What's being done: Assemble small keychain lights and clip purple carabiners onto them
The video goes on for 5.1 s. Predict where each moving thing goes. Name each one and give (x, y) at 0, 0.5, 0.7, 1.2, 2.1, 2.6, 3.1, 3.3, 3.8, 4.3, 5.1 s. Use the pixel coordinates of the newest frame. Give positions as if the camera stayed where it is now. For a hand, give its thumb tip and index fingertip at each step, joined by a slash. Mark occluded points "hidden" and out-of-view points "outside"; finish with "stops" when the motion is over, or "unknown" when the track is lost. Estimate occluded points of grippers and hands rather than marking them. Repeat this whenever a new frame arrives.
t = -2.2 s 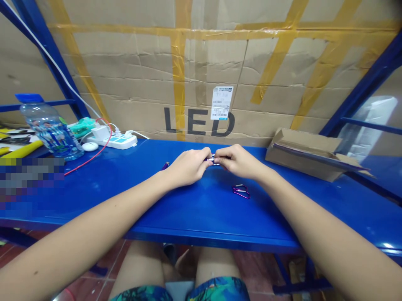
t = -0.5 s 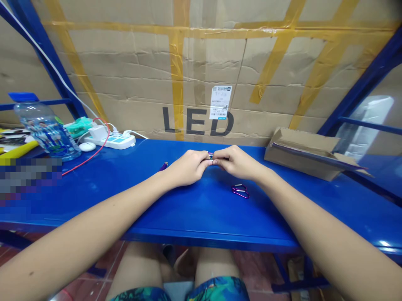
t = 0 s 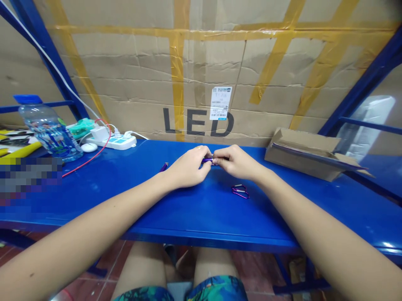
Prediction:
purple keychain light: (207, 160) (208, 159) (207, 159) (206, 161) (207, 163) (211, 159) (210, 159) (209, 159) (207, 158) (200, 153) (199, 154)
purple carabiner: (238, 188) (238, 188) (238, 188) (238, 188) (238, 188) (238, 188) (238, 188) (238, 188) (238, 188) (238, 188) (215, 176)
left hand: (209, 162)/(209, 162) (208, 162)/(208, 165) (209, 162)/(208, 164) (207, 164)/(207, 165) (208, 165)/(208, 167) (209, 160)/(211, 161) (209, 161)/(209, 162) (209, 161)/(209, 162) (209, 160)/(208, 163) (202, 152)/(207, 151) (207, 153)/(208, 158)
right hand: (214, 161)/(221, 168) (213, 163)/(215, 170) (212, 162)/(218, 169) (211, 163)/(217, 170) (214, 164)/(219, 171) (212, 160)/(222, 167) (213, 162)/(222, 168) (213, 162)/(221, 168) (213, 159)/(217, 167) (227, 171)/(228, 173) (218, 168)/(215, 174)

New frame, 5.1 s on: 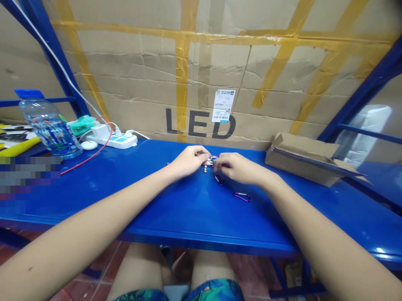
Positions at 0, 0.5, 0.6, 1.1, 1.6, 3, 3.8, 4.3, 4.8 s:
purple carabiner: (218, 178) (212, 181) (215, 176) (214, 163) (215, 163) (214, 159) (217, 157) (215, 156) (218, 153)
left hand: (210, 155)/(211, 160) (210, 158)/(211, 162) (210, 160)/(212, 162) (213, 162)/(214, 159) (213, 161)/(214, 158) (211, 158)/(208, 160) (213, 157)/(210, 159) (210, 157)/(209, 158) (206, 154)/(204, 150)
right hand: (221, 170)/(218, 176) (215, 182)/(219, 183) (217, 179)/(220, 181) (212, 161)/(216, 165) (216, 160)/(225, 161) (211, 156)/(220, 157) (219, 155)/(222, 160) (218, 153)/(219, 158) (214, 152)/(217, 154)

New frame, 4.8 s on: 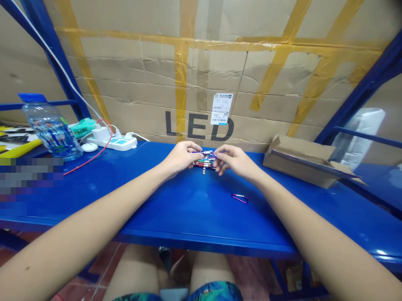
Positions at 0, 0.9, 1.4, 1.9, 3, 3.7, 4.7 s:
purple keychain light: (203, 154) (208, 159) (208, 159) (208, 160) (207, 160) (208, 160) (212, 157)
left hand: (203, 156)/(202, 152) (211, 146)/(214, 145) (184, 125)/(204, 139) (185, 125)/(205, 141) stops
right hand: (212, 154)/(215, 156) (214, 163)/(221, 167) (215, 162)/(218, 167) (214, 162)/(218, 167) (215, 163)/(216, 168) (215, 162)/(218, 169) (217, 157)/(219, 164)

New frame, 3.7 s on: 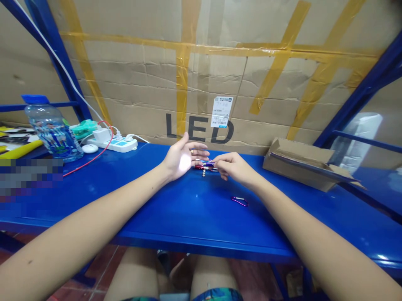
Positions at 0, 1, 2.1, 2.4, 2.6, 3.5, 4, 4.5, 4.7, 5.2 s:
purple keychain light: (209, 163) (212, 160) (212, 151) (197, 154) stops
left hand: (188, 130)/(207, 148) (186, 131)/(207, 146) (180, 145)/(180, 151) (174, 146)/(176, 150) (175, 146)/(176, 150) (192, 164)/(195, 164) (193, 165)/(197, 163) (189, 163)/(194, 162) (179, 154)/(179, 155) (170, 173)/(172, 172)
right hand: (216, 165)/(218, 172) (217, 160)/(219, 167) (216, 152)/(214, 154) (201, 153)/(200, 155) stops

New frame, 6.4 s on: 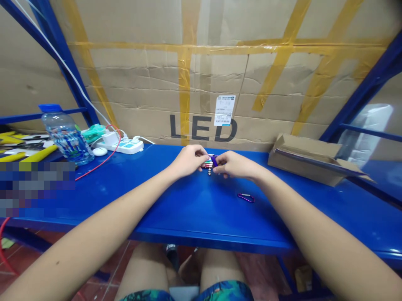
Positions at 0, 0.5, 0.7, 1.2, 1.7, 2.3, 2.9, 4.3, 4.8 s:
purple keychain light: (213, 161) (225, 160) (223, 162) (223, 171) (222, 171) (222, 172) (221, 171) (221, 174) (220, 170)
silver button cell battery: (210, 174) (210, 174) (211, 173) (214, 170) (218, 168) hidden hidden hidden hidden
left hand: (208, 159)/(208, 161) (209, 174)/(207, 174) (210, 176)/(209, 177) (209, 179)/(210, 181) (218, 169)/(218, 170) (215, 170)/(220, 173) (219, 173)/(222, 173) (210, 175)/(210, 176) (216, 164)/(217, 166)
right hand: (214, 172)/(216, 173) (224, 165)/(227, 167) (220, 167)/(226, 170) (225, 176)/(216, 177) (223, 176)/(218, 179) (223, 177)/(217, 178) (220, 179)/(221, 179) (223, 178)/(216, 179) (220, 177)/(218, 177)

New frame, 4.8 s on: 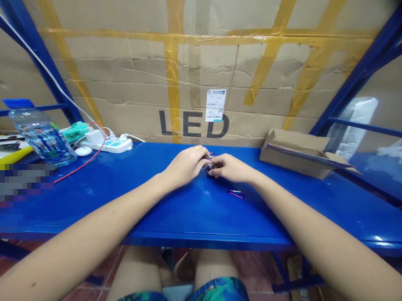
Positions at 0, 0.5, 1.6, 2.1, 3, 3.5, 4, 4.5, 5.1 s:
purple keychain light: (210, 166) (212, 167) (212, 167) (212, 165) (198, 154) (194, 146) (200, 155) (206, 156) (204, 161)
small metal end cap with ring: hidden hidden hidden hidden (191, 173) (199, 164) (208, 154) (209, 155) (210, 160)
left hand: (206, 160)/(207, 163) (202, 161)/(208, 163) (199, 173)/(200, 175) (209, 163)/(213, 165) (197, 146)/(200, 146) (195, 141)/(197, 140) (206, 157)/(207, 158) (206, 155)/(204, 165) (208, 162)/(206, 164)
right hand: (211, 173)/(209, 174) (212, 174)/(208, 174) (213, 174)/(208, 175) (211, 174)/(210, 174) (205, 172)/(205, 174) (199, 173)/(200, 176) (207, 152)/(210, 155) (211, 158)/(214, 165) (210, 161)/(216, 168)

